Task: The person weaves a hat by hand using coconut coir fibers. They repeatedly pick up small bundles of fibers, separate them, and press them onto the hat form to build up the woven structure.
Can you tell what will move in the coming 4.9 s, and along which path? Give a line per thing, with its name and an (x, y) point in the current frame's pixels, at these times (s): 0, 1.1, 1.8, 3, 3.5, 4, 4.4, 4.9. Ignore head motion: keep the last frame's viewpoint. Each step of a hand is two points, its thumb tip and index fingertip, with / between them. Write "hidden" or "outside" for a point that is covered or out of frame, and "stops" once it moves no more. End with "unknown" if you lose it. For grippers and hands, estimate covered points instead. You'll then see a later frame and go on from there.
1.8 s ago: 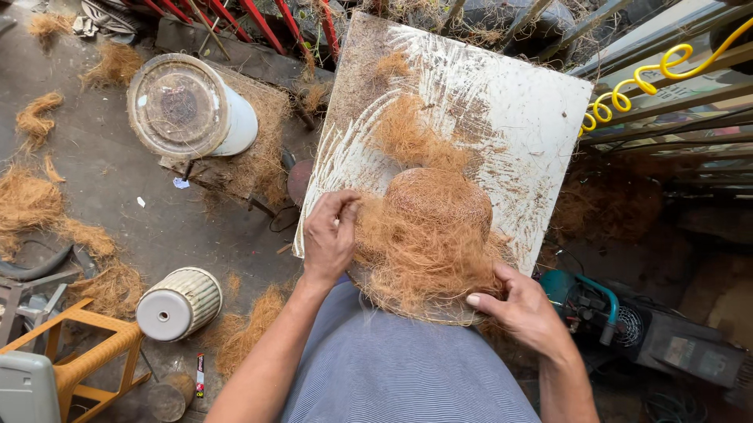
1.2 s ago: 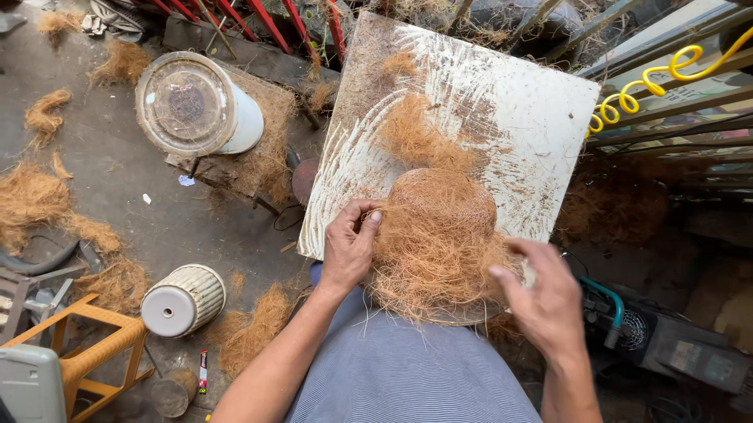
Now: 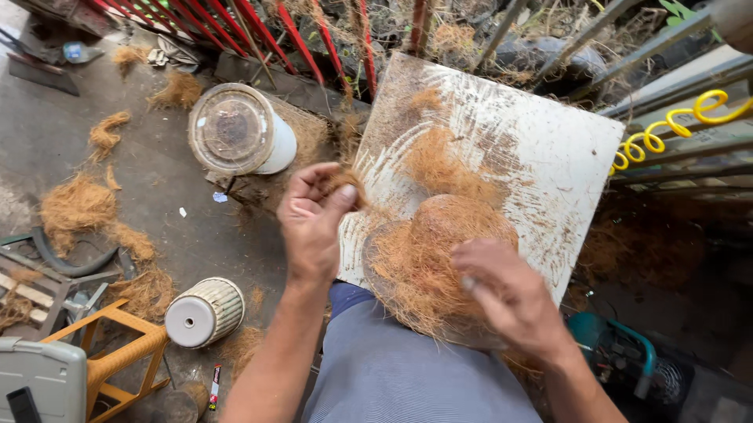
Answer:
small tuft of coir fibers: (341, 184) (471, 225) (486, 227) (632, 267) (603, 252) (604, 299) (455, 275) (467, 297)
left hand: (353, 189)/(337, 167) (456, 209)/(452, 219) (452, 213)/(445, 201) (395, 167)/(385, 164) (547, 244)/(522, 238) (487, 171)/(475, 121) (448, 288)/(447, 266) (445, 296)/(452, 293)
right hand: (465, 283)/(452, 262) (488, 239)/(482, 235) (485, 235)/(486, 227) (655, 283)/(654, 276) (617, 252)/(616, 244) (613, 298)/(614, 290) (462, 271)/(460, 269) (478, 289)/(479, 281)

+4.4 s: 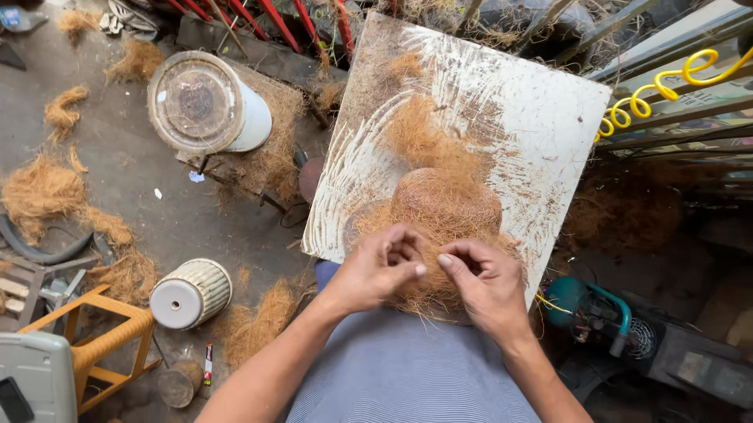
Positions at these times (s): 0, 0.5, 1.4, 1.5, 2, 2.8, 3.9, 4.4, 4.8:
small tuft of coir fibers: (433, 256) (446, 278) hidden hidden hidden hidden hidden hidden hidden
left hand: (426, 269)/(426, 247) (423, 278)/(431, 275) (438, 264)/(446, 264) (436, 261)/(446, 258) (424, 270)/(427, 268) (405, 263)/(398, 254) (423, 270)/(429, 251) (444, 275)/(443, 265) (457, 267)/(445, 281)
right hand: (440, 252)/(438, 250) (457, 268)/(459, 261) (475, 288)/(481, 271) (477, 283)/(486, 266) (488, 283)/(490, 266) (452, 282)/(445, 248) (447, 259)/(450, 266) (445, 256)/(457, 259) (482, 287)/(481, 278)

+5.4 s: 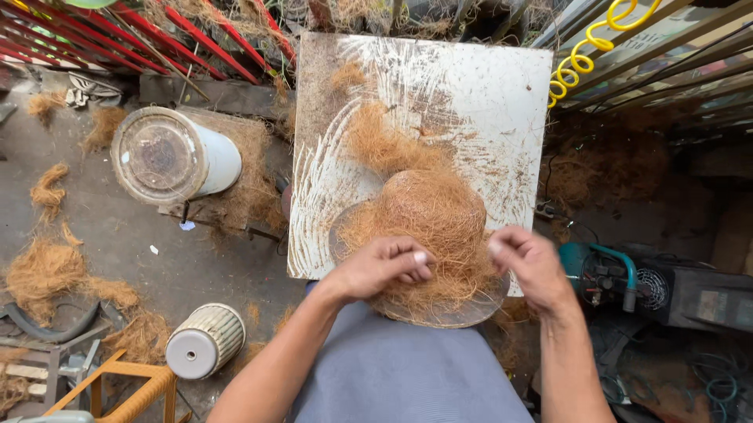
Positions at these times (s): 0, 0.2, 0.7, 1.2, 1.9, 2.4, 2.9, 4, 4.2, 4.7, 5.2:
small tuft of coir fibers: hidden hidden (546, 166) (581, 211) (449, 225) (523, 231) (392, 259) (402, 272) (407, 265) (425, 269) (439, 262)
left hand: (428, 255)/(436, 263) (440, 265)/(445, 267) (422, 255)/(440, 250) (446, 256)/(451, 232) (385, 188)/(391, 191) (252, 134)/(262, 136) (397, 285)/(390, 244) (399, 280)/(402, 270) (392, 260)/(398, 254) (408, 256)/(410, 249) (422, 255)/(423, 247)
right hand: (492, 245)/(489, 241) (455, 187)/(476, 146) (527, 167)/(533, 154) (569, 223)/(571, 203) (446, 235)/(445, 220) (510, 251)/(509, 245) (397, 271)/(390, 265) (397, 280)/(398, 275) (418, 272)/(421, 265) (454, 276)/(446, 272) (464, 252)/(459, 254)

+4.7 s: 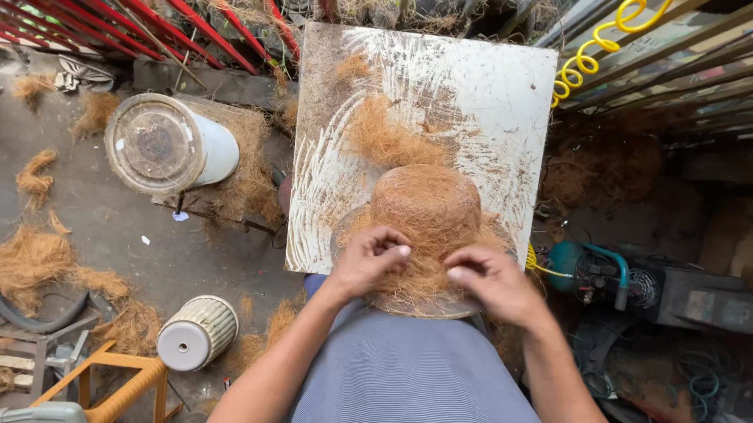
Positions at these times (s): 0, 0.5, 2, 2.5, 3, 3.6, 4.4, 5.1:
fluffy pile of coir fibers: (391, 136) (391, 136) (425, 60) (430, 107) (446, 98) (422, 78) (406, 113) (406, 113)
loose bundle of coir fibers: hidden hidden hidden hidden hidden (610, 91) (582, 176) (511, 185)
left hand: (409, 251)/(411, 245) (423, 250)/(424, 243) (400, 79)/(408, 76) (423, 50)/(428, 67) (475, 73)/(455, 55) (408, 65)/(414, 81) (546, 188)/(534, 116) (482, 118)/(490, 121)
right hand: (454, 272)/(446, 268) (464, 249)/(459, 251) (433, 90)/(482, 15) (453, 89)/(452, 85) (466, 87)/(465, 72) (601, 83)/(611, 60) (586, 169)/(591, 159) (502, 192)/(508, 173)

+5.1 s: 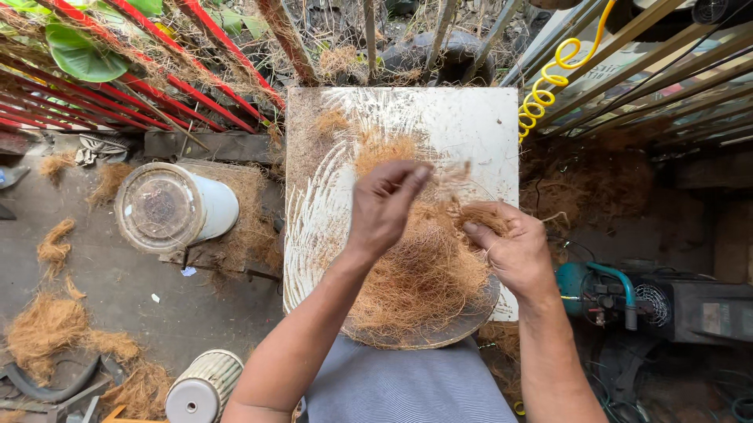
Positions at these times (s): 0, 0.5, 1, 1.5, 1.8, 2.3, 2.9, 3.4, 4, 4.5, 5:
coir hat on brimmed form: (414, 275) (414, 275) (408, 274) (394, 284) (398, 290) (395, 292) (402, 286) stops
loose bundle of coir fibers: (471, 220) (567, 232) (510, 259) (484, 312) (492, 321) (415, 305) (396, 294) (419, 296) (431, 294) (431, 284) (440, 292)
left hand: (424, 168)/(433, 169) (340, 146)/(311, 110) (325, 285)/(324, 278) (316, 280)/(322, 263) (317, 273)/(322, 255) (312, 271)/(309, 260) (370, 316)/(364, 274) (401, 360)/(408, 343) (424, 329)/(437, 321) (423, 320)/(437, 308) (416, 330)/(427, 322)
right hand: (463, 227)/(466, 209) (574, 246)/(575, 227) (516, 258)/(517, 252) (492, 302)/(489, 292) (501, 307)/(500, 293) (413, 313)/(421, 292) (410, 302)/(420, 293) (426, 301)/(437, 299) (434, 307)/(442, 299) (442, 269)/(438, 267) (454, 297)/(449, 285)

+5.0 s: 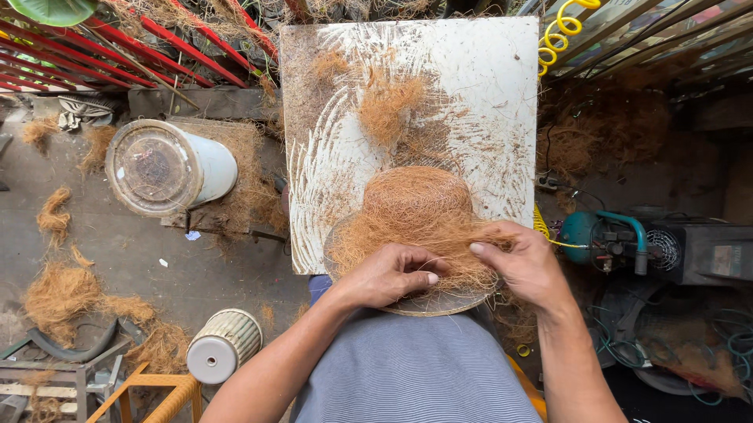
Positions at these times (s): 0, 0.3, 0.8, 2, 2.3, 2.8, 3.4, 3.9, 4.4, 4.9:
loose bundle of coir fibers: (461, 242) (475, 248) (489, 250) (491, 241) (489, 243) (503, 231) (623, 163) (629, 162) (515, 193) (521, 191)
left hand: (437, 282)/(448, 273) (432, 278)/(445, 270) (454, 273)/(476, 229) (450, 271)/(466, 256) (448, 271)/(461, 257) (471, 281)/(486, 260) (478, 317)/(481, 267) (500, 292)/(509, 256) (475, 187)/(475, 186) (462, 185)/(466, 172)
right hand: (476, 247)/(470, 235) (487, 250)/(489, 245) (482, 259)/(490, 253) (512, 229)/(499, 248) (516, 223)/(488, 224) (525, 222)/(512, 210) (642, 178)/(634, 170) (623, 174)/(653, 157) (524, 178)/(525, 168) (510, 194)/(508, 176)

